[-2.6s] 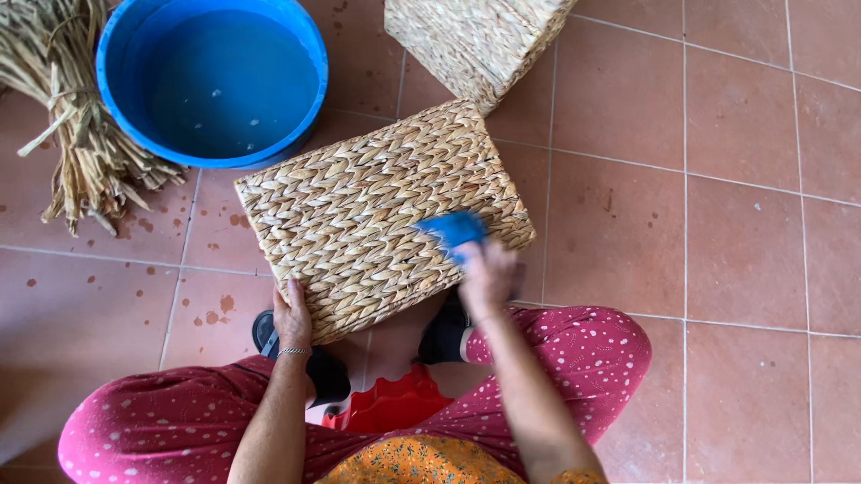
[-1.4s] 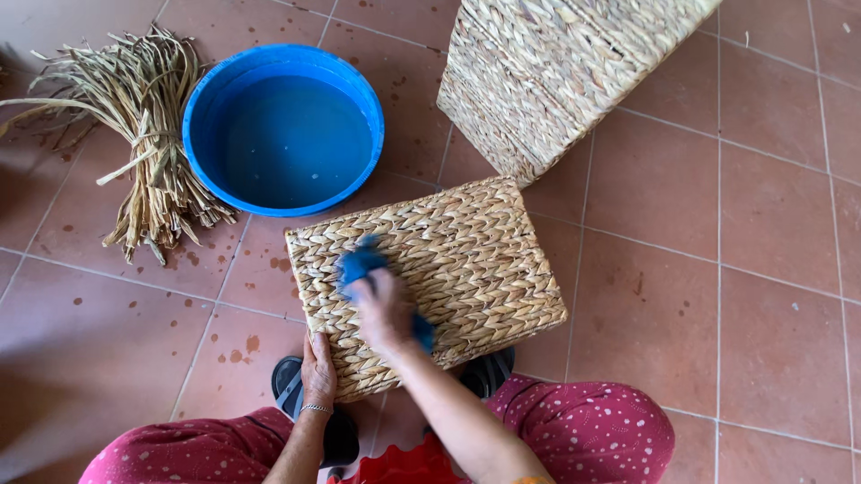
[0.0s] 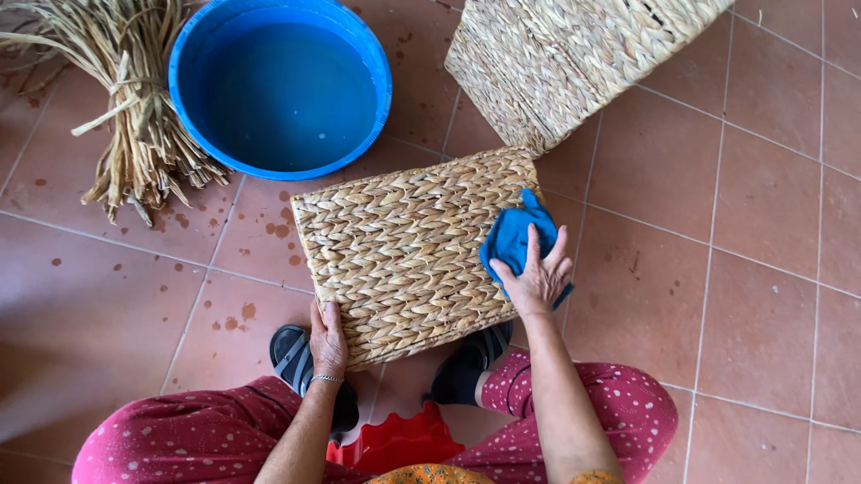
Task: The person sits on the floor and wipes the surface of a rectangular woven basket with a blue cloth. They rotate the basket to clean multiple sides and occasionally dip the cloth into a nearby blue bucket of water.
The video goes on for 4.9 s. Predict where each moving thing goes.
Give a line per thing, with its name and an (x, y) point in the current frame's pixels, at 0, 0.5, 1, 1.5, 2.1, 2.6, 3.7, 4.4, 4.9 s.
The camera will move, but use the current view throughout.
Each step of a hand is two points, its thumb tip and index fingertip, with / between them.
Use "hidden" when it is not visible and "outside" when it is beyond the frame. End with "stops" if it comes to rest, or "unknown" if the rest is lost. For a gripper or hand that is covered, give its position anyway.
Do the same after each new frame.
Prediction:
blue cloth: (521, 239) (372, 325) (532, 267) (481, 295) (452, 304) (501, 292) (404, 305) (473, 245) (468, 208)
left hand: (332, 304)/(321, 293) (320, 308)/(319, 298) (325, 308)/(317, 296) (321, 308)/(316, 299) (320, 304)/(314, 297) (323, 307)/(315, 300) (315, 308)/(319, 294) (319, 313)/(318, 300) (318, 317)/(321, 301)
right hand: (493, 264)/(527, 229) (370, 360)/(355, 347) (512, 290)/(534, 276) (490, 319)/(501, 313) (432, 345)/(440, 337) (490, 322)/(515, 309) (411, 346)/(407, 320) (441, 278)/(462, 246) (473, 224)/(482, 208)

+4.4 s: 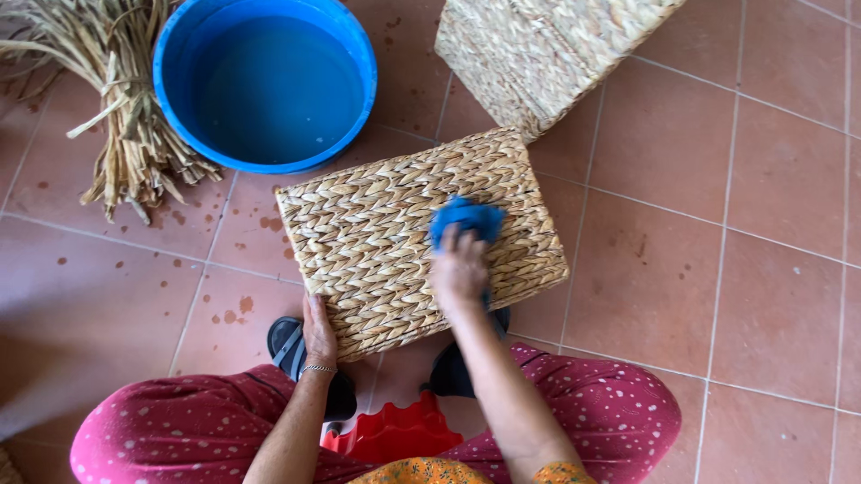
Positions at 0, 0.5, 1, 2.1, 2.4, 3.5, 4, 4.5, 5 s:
blue cloth: (465, 225) (459, 188) (349, 178) (368, 330) (393, 324) (493, 256) (462, 186) (407, 198) (367, 212)
right hand: (434, 259)/(454, 226) (465, 204)/(474, 187) (341, 207)/(348, 187) (371, 364)/(374, 334) (423, 350)/(407, 325) (494, 245)/(516, 220) (439, 218)/(451, 195) (433, 224)/(414, 204) (355, 270)/(357, 240)

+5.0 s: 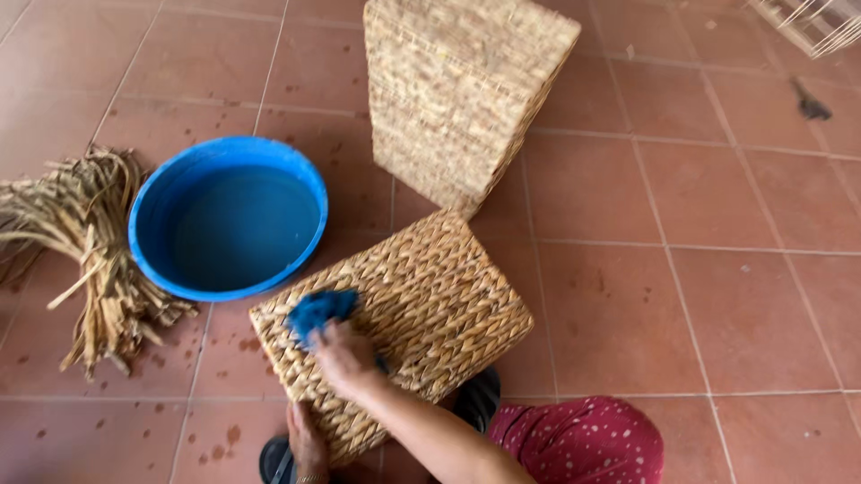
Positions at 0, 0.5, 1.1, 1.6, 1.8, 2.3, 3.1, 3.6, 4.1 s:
blue cloth: (320, 313) (391, 254) (329, 414) (514, 310) (516, 318) (658, 361) (648, 350) (621, 341) (615, 338)
rectangular woven basket: hidden (384, 329) (380, 330) (375, 339) (379, 332) (539, 290) (602, 229) (588, 217) (584, 210)
right hand: (322, 372)/(317, 342) (403, 271)/(400, 251) (346, 467)/(336, 420) (509, 303)/(527, 280) (500, 305)/(503, 302) (650, 345)/(646, 343) (651, 337)/(658, 333) (627, 328)/(634, 324) (618, 326)/(629, 322)

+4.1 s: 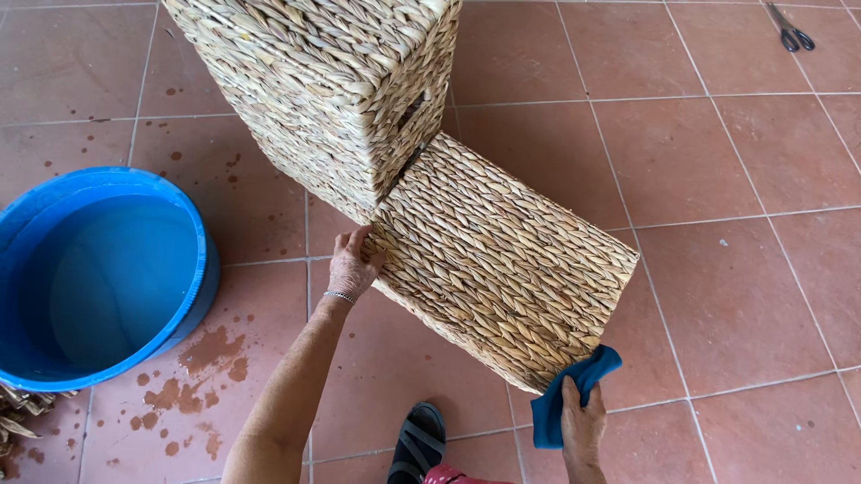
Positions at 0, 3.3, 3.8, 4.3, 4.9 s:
blue cloth: (565, 394) (424, 345) (294, 446) outside outside
rectangular woven basket: (498, 261) (464, 373) stops
left hand: (382, 258)/(369, 228) outside unknown
right hand: (567, 380)/(583, 369) (419, 357)/(424, 322) (293, 449)/(280, 403) outside/(286, 465) outside

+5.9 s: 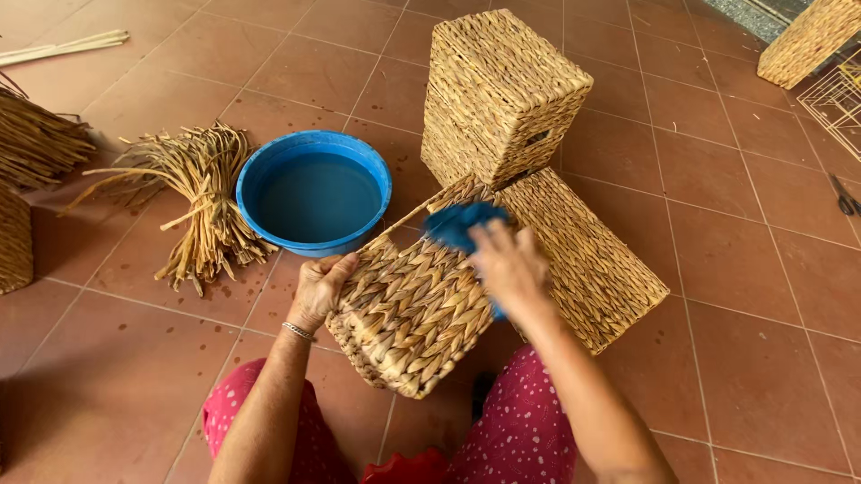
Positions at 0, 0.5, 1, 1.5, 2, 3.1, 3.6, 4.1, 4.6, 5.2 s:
blue cloth: (467, 229) (403, 309) (475, 199) (420, 222) (453, 209) (477, 254) (472, 253) (465, 244) (402, 283) (382, 312)
rectangular woven basket: (420, 293) (442, 281) (415, 286) (414, 289) (419, 289) (429, 291) (426, 288) (420, 288) (422, 282) (424, 275)
left hand: (356, 257)/(363, 270) (347, 252)/(352, 273) (345, 253)/(355, 265) (338, 259)/(347, 278) (359, 285)/(353, 265) (369, 290)/(373, 267) (373, 284)/(369, 269) (365, 279)/(361, 259) (361, 260)/(345, 264) (356, 254)/(347, 260)
right hand: (485, 259)/(479, 234) (388, 345)/(369, 308) (461, 221)/(467, 194) (432, 243)/(432, 223) (447, 234)/(460, 215) (480, 277)/(493, 253) (476, 276)/(488, 253) (473, 268)/(479, 231) (427, 308)/(420, 283) (385, 335)/(381, 316)

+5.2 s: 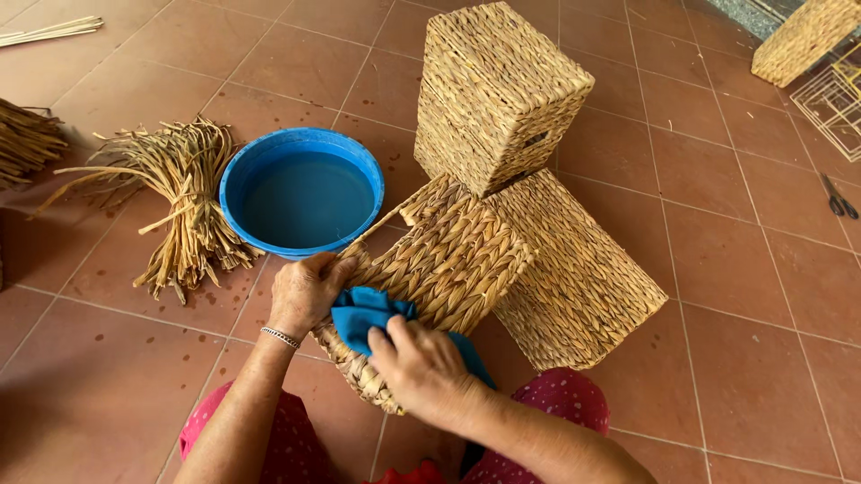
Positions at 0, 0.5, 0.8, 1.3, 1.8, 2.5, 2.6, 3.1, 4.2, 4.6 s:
blue cloth: (381, 323) (494, 217) (378, 297) (471, 234) (380, 324) (544, 236) (481, 233) (506, 267) (468, 319) (466, 318)
rectangular woven basket: (424, 282) (414, 296) (419, 277) (403, 299) (418, 274) (396, 323) (399, 331) (399, 330) (321, 328) (302, 340)
left hand: (353, 260)/(343, 265) (351, 261)/(345, 264) (343, 253)/(338, 258) (351, 256)/(341, 262) (346, 255)/(337, 256) (315, 282)/(313, 277) (319, 286)/(314, 280) (312, 287)/(309, 278) (190, 321)/(173, 305) (157, 326)/(149, 331)
right hand: (384, 347)/(380, 327) (484, 213)/(494, 216) (384, 327)/(377, 309) (475, 227)/(481, 220) (396, 342)/(401, 320) (557, 229)/(553, 221) (491, 255)/(493, 227) (483, 234)/(481, 250) (460, 294)/(470, 297) (462, 291)/(464, 296)

